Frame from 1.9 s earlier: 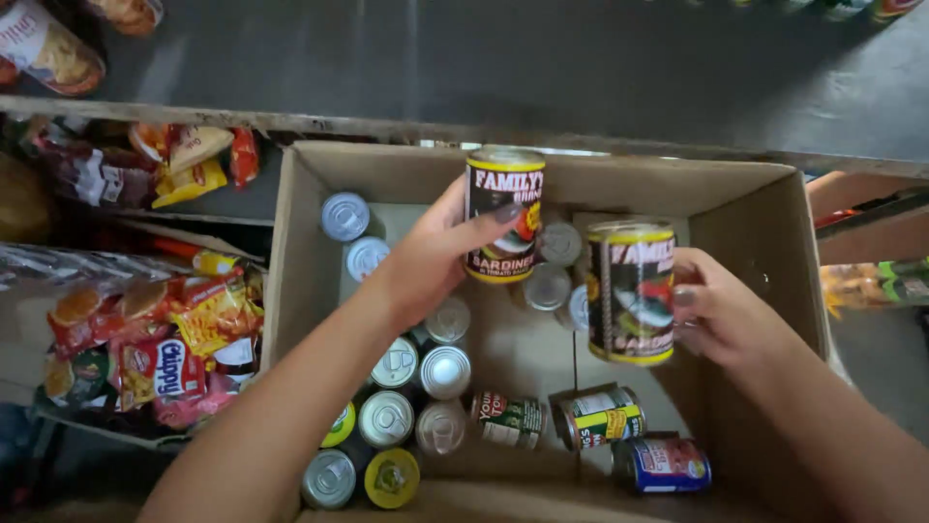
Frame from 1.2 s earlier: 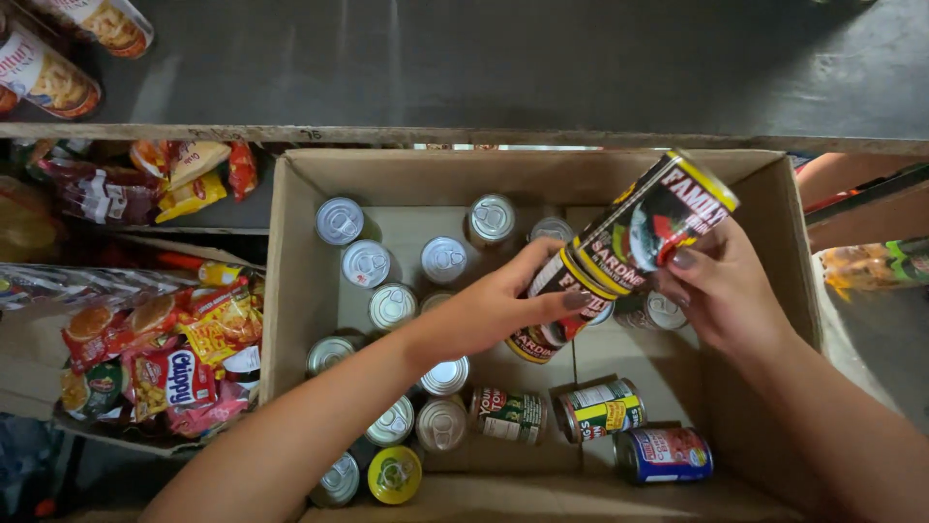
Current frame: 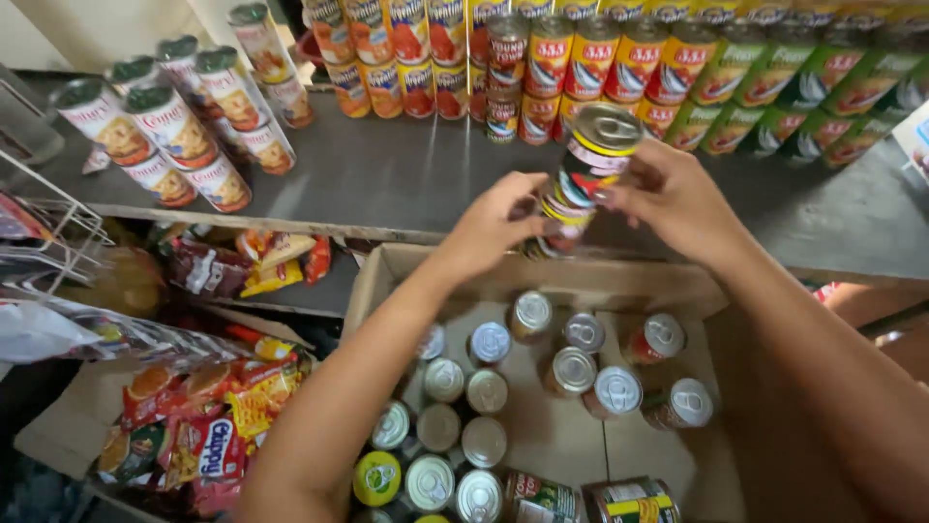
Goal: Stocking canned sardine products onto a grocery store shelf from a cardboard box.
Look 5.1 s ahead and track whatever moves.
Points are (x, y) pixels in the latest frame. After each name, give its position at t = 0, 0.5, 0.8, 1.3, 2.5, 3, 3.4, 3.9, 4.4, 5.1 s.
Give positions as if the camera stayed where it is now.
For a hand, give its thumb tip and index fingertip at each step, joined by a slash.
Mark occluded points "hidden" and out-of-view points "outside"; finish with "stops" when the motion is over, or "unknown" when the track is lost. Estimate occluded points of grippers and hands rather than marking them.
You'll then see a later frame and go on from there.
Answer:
black Family's sardine can: (559, 222) (502, 204) (501, 201) (504, 200) (445, 109) (456, 104) (462, 111) (471, 113) stops
black Family's sardine can: (595, 155) (511, 144) (507, 140) (505, 141) (443, 66) (455, 67) (463, 72) (467, 60) stops
left hand: (550, 228)/(555, 183) (496, 196)/(499, 168) (504, 193)/(498, 158) (511, 181)/(485, 153) (455, 104)/(426, 93) (466, 97)/(439, 82) (471, 102)/(444, 87) (461, 105)/(440, 79) (593, 312)/(593, 274) (538, 516)/(547, 469)
right hand: (605, 198)/(600, 172) (523, 169)/(519, 148) (517, 204)/(522, 176) (503, 214)/(521, 196) (452, 141)/(467, 144) (459, 141)/(463, 133) (465, 147)/(470, 133) (514, 131)/(521, 119) (665, 300)/(666, 276) outside/(616, 467)

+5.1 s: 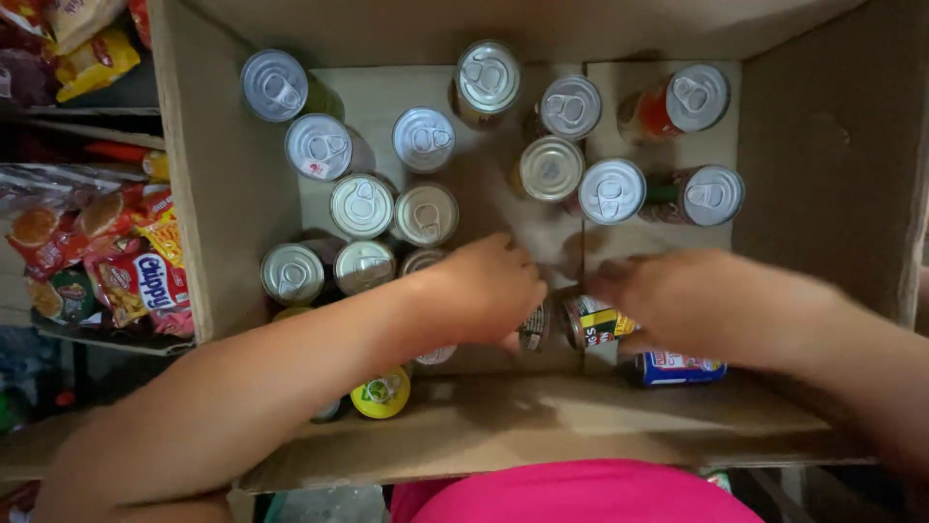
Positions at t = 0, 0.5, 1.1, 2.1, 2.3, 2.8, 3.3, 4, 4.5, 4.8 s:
green Young's Town sardine can: (531, 325) (535, 325) (524, 96) (483, 114) (498, 107) (533, 120) (569, 111) (579, 169) (584, 180) (584, 171)
green Young's Town sardine can: (599, 321) (619, 298) (736, 38) (800, 53) (786, 39) outside hidden hidden hidden hidden
left hand: (513, 348)/(520, 296) (497, 317)/(510, 291) (520, 138)/(512, 5) (442, 3)/(549, 41) (456, 16)/(547, 46) (518, 26)/(579, 71) outside/(616, 17) (620, 147)/(628, 59) (616, 156)/(631, 76) (598, 139)/(633, 34)
right hand: (630, 349)/(601, 285) (656, 331)/(627, 280) (796, 14)/(743, 9) outside/(684, 21) (804, 2)/(674, 17) outside outside (857, 9)/outside (835, 15)/outside outside

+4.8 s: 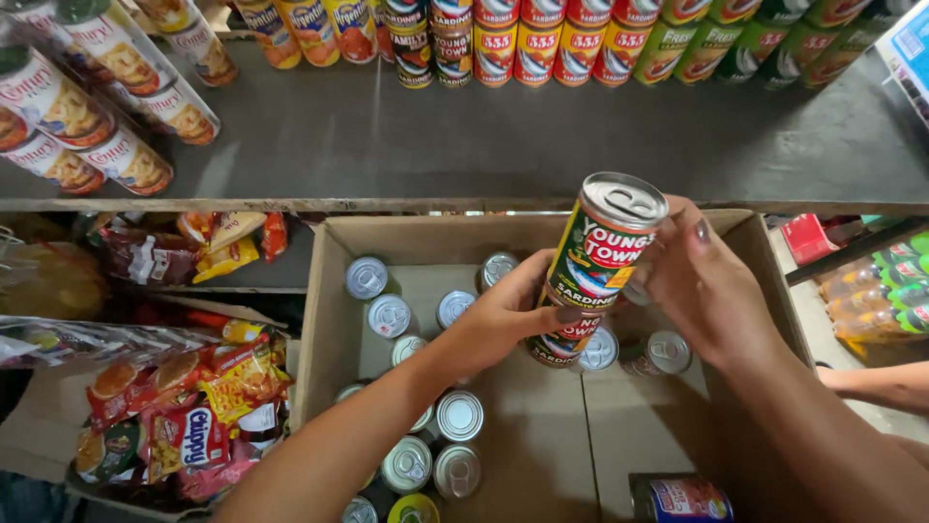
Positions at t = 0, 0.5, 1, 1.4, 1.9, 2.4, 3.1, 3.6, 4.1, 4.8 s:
green Young's Town sardine can: (563, 328) (501, 206) (411, 117) (382, 123) (339, 72) (331, 35) (339, 29) (336, 33) (323, 11) hidden
green Young's Town sardine can: (604, 243) (499, 82) (409, 33) (361, 49) (317, 4) outside outside outside outside hidden
left hand: (570, 312)/(587, 260) (498, 182)/(494, 124) (431, 102)/(386, 38) (389, 97)/(341, 77) (339, 48)/(292, 24) (341, 20)/(294, 7) (345, 33)/(291, 2) (336, 36)/(297, 7) (315, 7)/outside (564, 281)/(569, 238)
right hand: (701, 227)/(650, 219) (517, 241)/(519, 173) (407, 134)/(417, 86) (385, 137)/(394, 104) (354, 76)/(369, 54) (341, 75)/(345, 58) (353, 80)/(357, 62) (346, 82)/(351, 54) (368, 76)/(352, 46) (638, 255)/(634, 234)

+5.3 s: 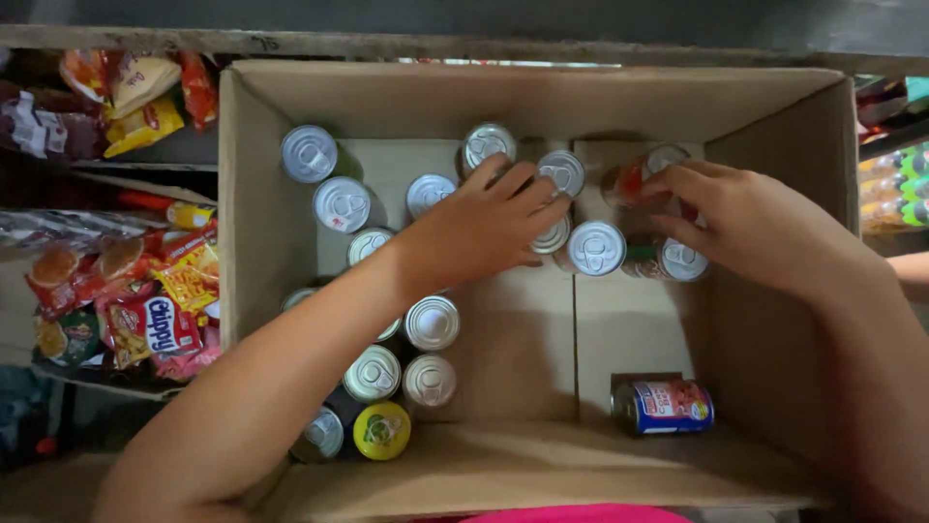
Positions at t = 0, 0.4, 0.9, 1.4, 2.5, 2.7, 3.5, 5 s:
red can with silver pull-tab lid: (594, 248) (592, 247) (600, 252) hidden (578, 292) (536, 291) stops
red can with gold lid: (549, 232) (540, 242) (511, 262) (587, 278) hidden hidden (481, 278) (481, 278)
dark red and green can: (671, 259) (671, 259) (671, 259) (671, 259) (671, 259) (656, 265) (638, 200) (588, 224)
left hand: (534, 263)/(566, 200) (514, 259)/(565, 215) (499, 296)/(523, 234) (579, 308)/(616, 214) (565, 318)/(595, 253) (532, 311)/(582, 268) (554, 222)/(580, 150) (554, 186)/(579, 87)
right hand: (655, 228)/(661, 193) (605, 287)/(603, 218) (629, 282)/(618, 219) (668, 300)/(666, 215) (671, 300)/(704, 258) (671, 281)/(712, 235) (662, 220)/(694, 164) (601, 242)/(613, 183)

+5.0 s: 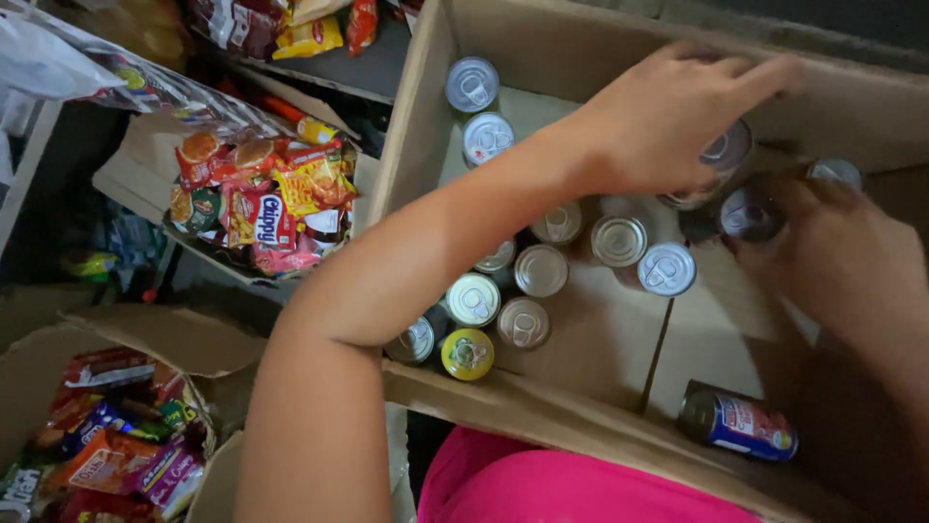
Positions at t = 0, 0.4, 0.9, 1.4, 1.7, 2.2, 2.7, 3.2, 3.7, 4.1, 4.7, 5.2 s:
dark red and green can: (737, 216) (729, 312) (626, 313) (637, 321) stops
dark can with grey pull-tab lid: (714, 157) (666, 208) (636, 202) (636, 202) (644, 199) (670, 183) (624, 258) (647, 191) stops
black Family's sardine can: (493, 254) (493, 254) (493, 254) (493, 254) (493, 241) (480, 226) (591, 202) (684, 171) (702, 163) (680, 180) (702, 171) (700, 174)
blue-labelled can: (472, 299) (472, 299) (472, 299) (472, 299) (472, 299) (472, 299) (472, 299) (477, 304) (465, 223) (518, 179) (467, 239) hidden
left hand: (716, 169)/(792, 70) (653, 210)/(726, 163) (602, 227)/(609, 173) (491, 285)/(473, 227) (494, 278)/(471, 222) (485, 251)/(447, 211) (607, 228)/(545, 163) (477, 331)/(475, 269) (457, 264)/(463, 184) (478, 232)/(520, 105) (468, 283)/(477, 212) (470, 273)/(516, 202)
right hand: (736, 242)/(769, 187) (735, 338)/(769, 282) (627, 341)/(642, 286) (703, 207)/(708, 172) (652, 230)/(643, 171) (669, 208)/(692, 156) (606, 303)/(598, 195) (676, 220)/(675, 174) (713, 203)/(697, 152) (707, 226)/(679, 162) (716, 216)/(693, 156) (716, 218)/(691, 159)

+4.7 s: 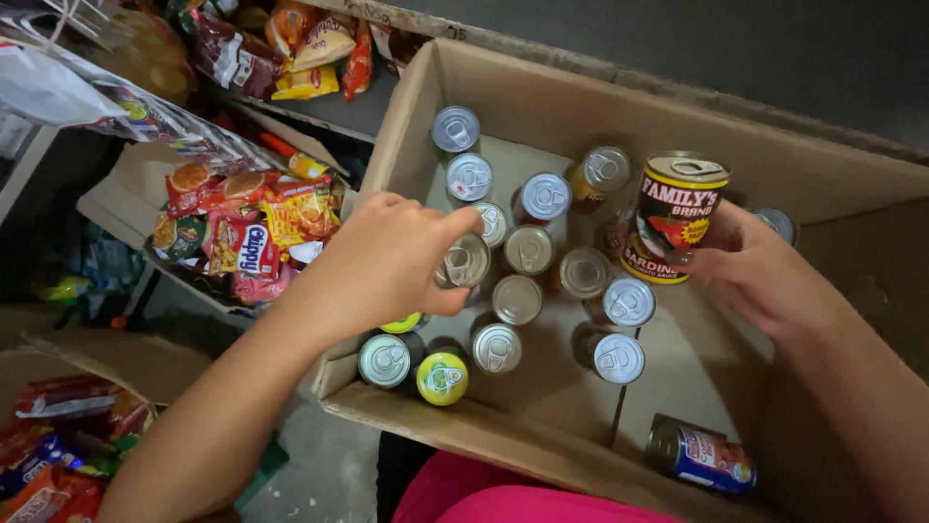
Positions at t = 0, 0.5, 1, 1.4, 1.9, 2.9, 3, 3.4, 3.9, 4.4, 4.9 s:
black Family's sardine can: (672, 218) (671, 220) (671, 222) (664, 226) (672, 216) (676, 220) (672, 225) (652, 235) (745, 212) (736, 315) (736, 326)
blue-labelled can: (462, 261) hidden hidden hidden (508, 231) stops
green Mega sardine can with yellow lid: (441, 376) (441, 376) (441, 376) (441, 376) (441, 376) (441, 304) (444, 301) (516, 205) (629, 119) (591, 151) (586, 132)
can with pale pull-tab lid: (486, 224) (486, 224) (493, 213) (531, 181) (515, 182) (515, 182) (515, 182) (515, 182) (515, 182) hidden hidden
dark red can with gold pull-tab lid: (528, 250) (528, 250) (539, 247) (560, 229) stops
red can with bluish pull-tab lid: (543, 198) (543, 198) (543, 198) (576, 180) stops
left hand: (460, 300)/(473, 236) (460, 297)/(507, 234) (508, 263)/(554, 216) (518, 240)/(573, 198) (427, 283)/(449, 246) (439, 317)/(421, 274) (438, 308)/(422, 267) (494, 208)/(504, 159) (574, 68)/(600, 78) (557, 87)/(593, 112) (535, 73)/(590, 103)
right hand: (684, 257)/(665, 205) (684, 259)/(663, 207) (682, 264)/(661, 207) (678, 267)/(656, 210) (687, 261)/(667, 210) (691, 264)/(680, 225) (688, 266)/(674, 222) (677, 274)/(648, 214) (750, 256)/(747, 208) (749, 338)/(721, 284) (730, 250)/(758, 228)

